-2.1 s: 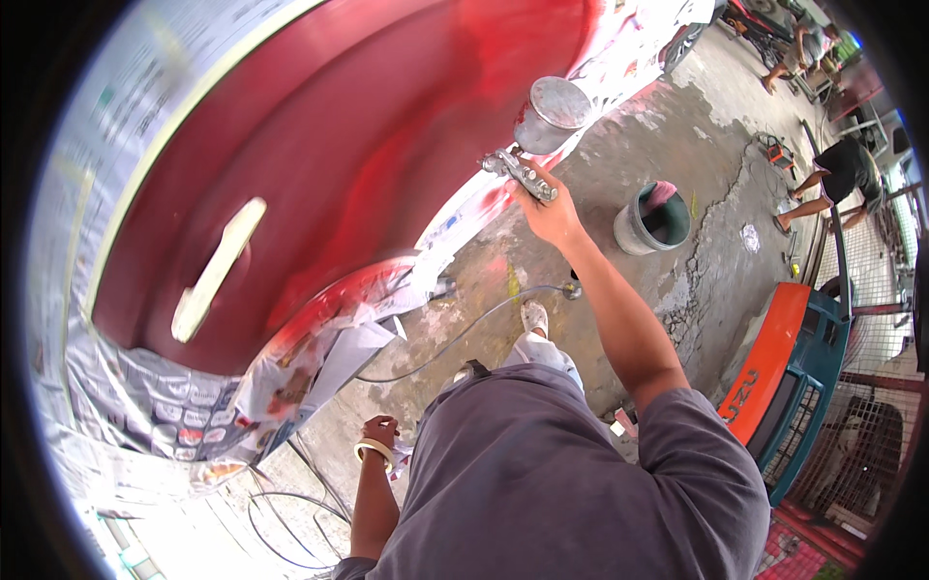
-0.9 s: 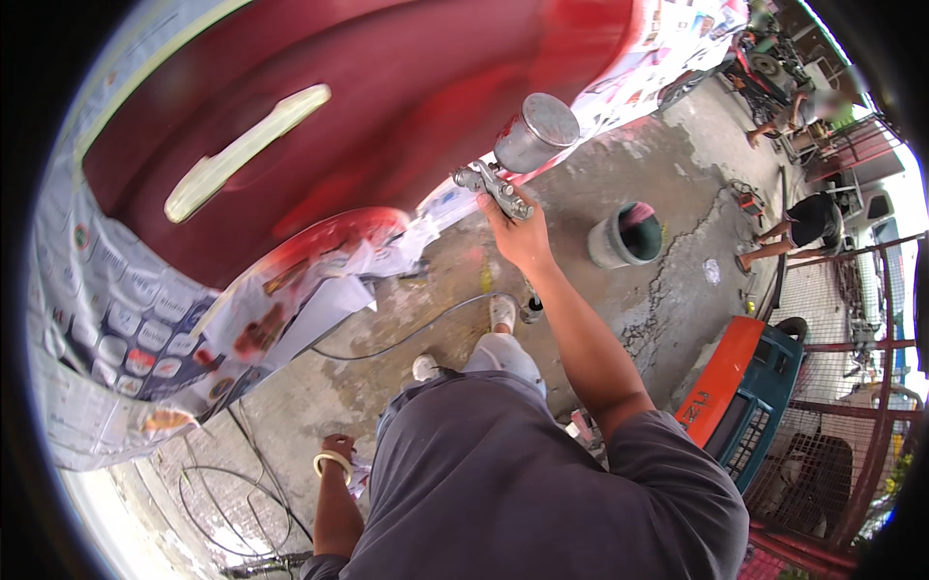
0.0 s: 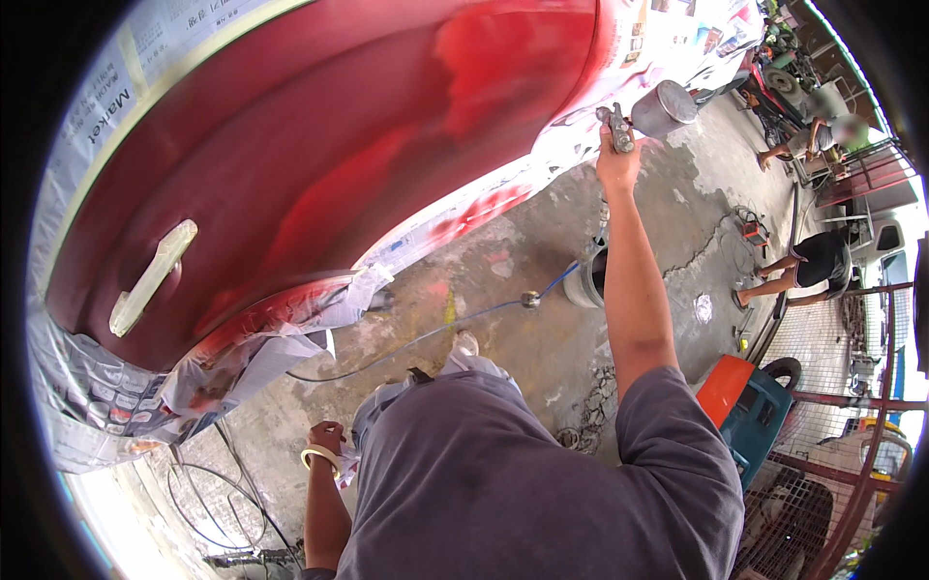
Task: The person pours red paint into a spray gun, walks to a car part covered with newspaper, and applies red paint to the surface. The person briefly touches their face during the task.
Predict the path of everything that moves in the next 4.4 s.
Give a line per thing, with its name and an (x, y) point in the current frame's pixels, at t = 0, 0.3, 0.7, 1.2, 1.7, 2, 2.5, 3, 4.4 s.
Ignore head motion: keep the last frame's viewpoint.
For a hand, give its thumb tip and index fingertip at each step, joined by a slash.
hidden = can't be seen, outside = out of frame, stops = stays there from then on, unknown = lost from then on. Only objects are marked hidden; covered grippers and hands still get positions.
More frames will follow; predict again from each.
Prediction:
metal spray gun with paint cup: (627, 123) (586, 138) (436, 236) (298, 351) (266, 369) (237, 388) (270, 355) (236, 376) (633, 131)
crumpled white cloth: (345, 467) (345, 476) (323, 478) (317, 502) (316, 509) (317, 512) (315, 504) (314, 504) (351, 452)
left hand: (339, 427)/(339, 426) (339, 441)/(339, 442) (315, 447)/(316, 446) (308, 475)/(308, 474) (305, 481)/(307, 481) (307, 485)/(308, 485) (305, 476)/(306, 476) (304, 475)/(305, 474) (350, 417)/(348, 416)
right hand: (603, 127)/(616, 125) (561, 147)/(566, 143) (411, 257)/(429, 231) (278, 380)/(296, 341) (253, 398)/(266, 360) (228, 416)/(237, 380) (252, 381)/(268, 348) (227, 406)/(232, 375) (610, 132)/(612, 131)

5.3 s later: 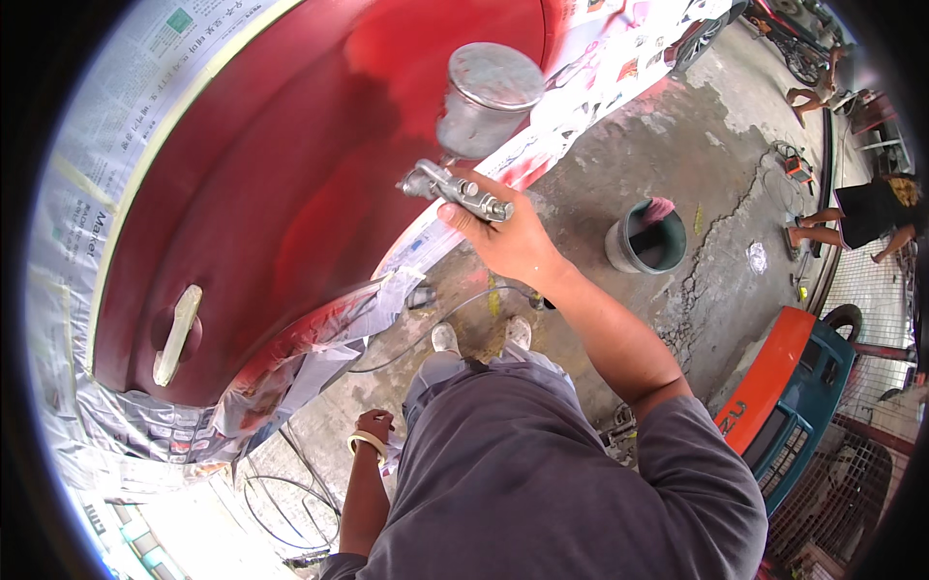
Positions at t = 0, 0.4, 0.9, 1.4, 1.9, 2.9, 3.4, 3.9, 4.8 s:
metal spray gun with paint cup: (462, 174) (553, 73) (596, 31) (523, 76) outside outside (493, 33) outside outside
crumpled white cloth: (392, 454) (387, 451) (385, 449) (386, 440) (382, 450) (377, 447) (371, 439) (371, 442) (372, 430)
left hand: (391, 416)/(390, 417) (389, 413)/(387, 412) (384, 410)/(382, 409) (384, 406)/(382, 405) (383, 410)/(382, 411) (379, 406)/(378, 407) (373, 402)/(371, 401) (373, 403)/(372, 403) (374, 396)/(373, 395)
right hand: (440, 211)/(446, 176) (524, 93)/(531, 87) (564, 40)/(570, 32) (506, 107)/(508, 84) (593, 6)/(598, 4) outside (465, 61)/(463, 65) (510, 14)/(514, 6) outside

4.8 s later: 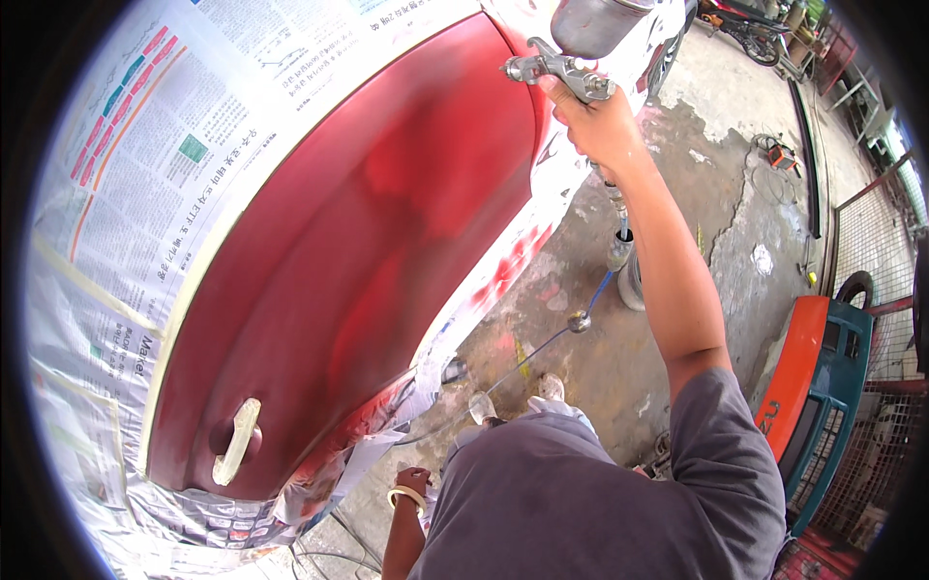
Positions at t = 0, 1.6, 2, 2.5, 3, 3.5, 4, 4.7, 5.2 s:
metal spray gun with paint cup: (566, 65) (604, 93) (536, 162) (595, 117) (565, 166) (586, 156) (585, 168) (587, 167) (564, 203)
left hand: (428, 472)/(426, 471) (432, 485)/(428, 483) (430, 479)/(425, 478) (434, 487)/(431, 486) (435, 482)/(430, 480) (440, 484)/(434, 481) (435, 486)/(430, 484) (440, 489)/(435, 487) (443, 490)/(438, 487)
right hand: (540, 79)/(543, 92) (576, 106)/(577, 103) (527, 188)/(515, 176) (576, 133)/(571, 138) (549, 185)/(544, 176) (569, 172)/(566, 172) (568, 185)/(570, 167) (573, 180)/(572, 184) (549, 223)/(551, 200)

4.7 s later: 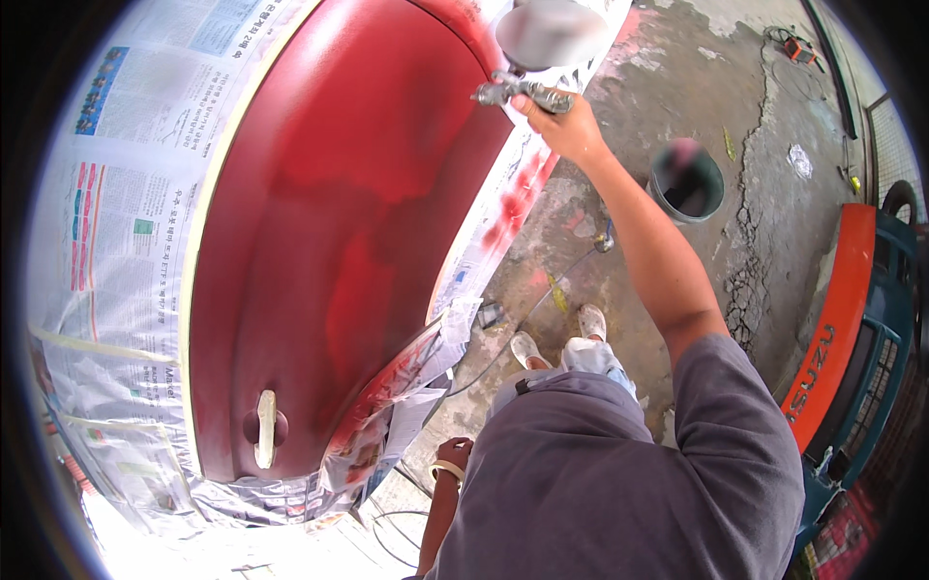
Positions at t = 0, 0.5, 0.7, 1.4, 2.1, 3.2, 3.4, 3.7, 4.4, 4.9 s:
metal spray gun with paint cup: (525, 84) (500, 132) (456, 210) (393, 376) (362, 458) (507, 142) (535, 89) (547, 80) (441, 346) (407, 411)
crumpled white cloth: hidden hidden hidden (462, 512) (471, 507) (478, 459) (486, 459) (487, 472) (472, 491) (469, 510)
left hand: (471, 442)/(467, 441) (473, 443)/(469, 440) (470, 446)/(467, 444) (463, 484)/(462, 482) (467, 480)/(466, 478) (480, 422)/(477, 420) (487, 421)/(485, 420) (490, 433)/(488, 431) (468, 463)/(468, 460) (464, 484)/(465, 483)
right hand: (508, 104)/(518, 107) (484, 160)/(488, 133) (444, 247)/(447, 210) (395, 409)/(392, 372) (369, 481)/(365, 450) (492, 174)/(500, 152) (515, 116)/(521, 104) (527, 103)/(535, 86) (438, 377)/(433, 342) (412, 435)/(406, 406)

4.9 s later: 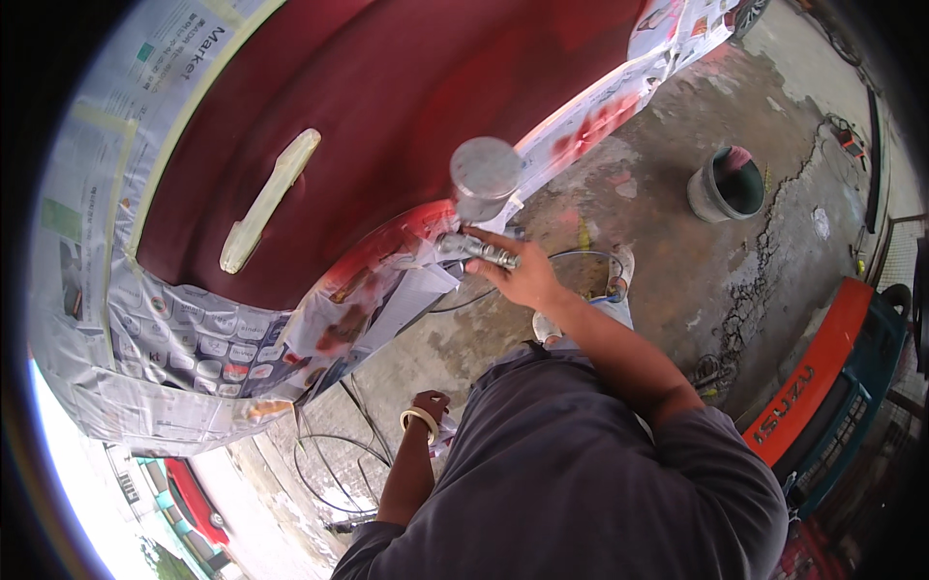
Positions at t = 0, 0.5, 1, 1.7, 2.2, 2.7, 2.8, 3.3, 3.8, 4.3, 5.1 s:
metal spray gun with paint cup: (476, 235) (627, 101) (695, 52) (598, 137) (508, 228) (623, 116) (639, 100) (689, 65) (650, 83) (568, 163) (503, 227)
crumpled white cloth: (444, 434) (449, 412) (481, 370) (457, 408) (431, 442) (454, 417) (462, 410) (498, 364) (486, 373) (445, 423) (459, 436)
left hand: (448, 399)/(447, 398) (464, 376)/(460, 376) (497, 328)/(490, 327) (473, 367)/(468, 365) (443, 408)/(440, 406) (473, 377)/(468, 375) (479, 369)/(473, 368) (513, 325)/(506, 324) (499, 341)/(492, 340) (458, 388)/(453, 387) (465, 403)/(462, 402)
right hand: (472, 267)/(473, 232) (609, 118)/(612, 105) (680, 54)/(682, 54) (587, 157)/(591, 136) (502, 254)/(505, 226) (607, 127)/(610, 115) (623, 109)/(625, 100) (675, 65)/(678, 64) (638, 89)/(643, 78) (556, 186)/(563, 162) (492, 250)/(496, 223)

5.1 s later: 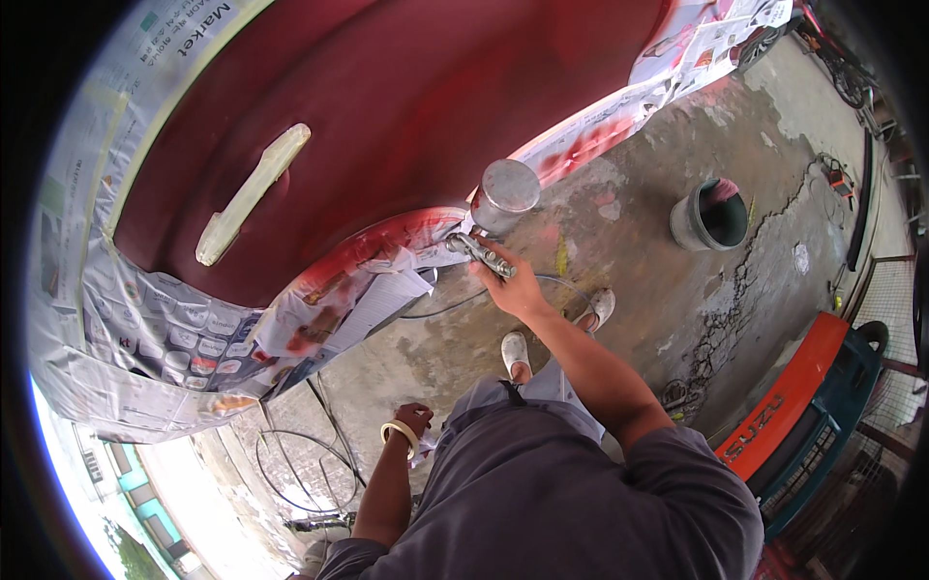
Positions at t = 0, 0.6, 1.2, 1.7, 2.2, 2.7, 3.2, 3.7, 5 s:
metal spray gun with paint cup: (485, 242) (577, 148) (472, 245) (591, 127) (504, 203) (538, 160) (585, 95) (427, 255) (462, 199)
crumpled white cloth: (424, 445) (423, 454) (429, 457) (434, 457) (441, 460) (452, 457) stops
left hand: (431, 413)/(428, 412) (430, 423)/(427, 420) (433, 426)/(430, 423) (438, 428)/(436, 427) (439, 429)/(438, 429) stops
right hand: (472, 265)/(478, 238) (550, 164)/(567, 150) (460, 269)/(469, 243) (561, 147)/(574, 137) (477, 228)/(490, 203) (515, 191)/(529, 201) (562, 122)/(572, 118) (409, 288)/(422, 248) (439, 238)/(458, 205)

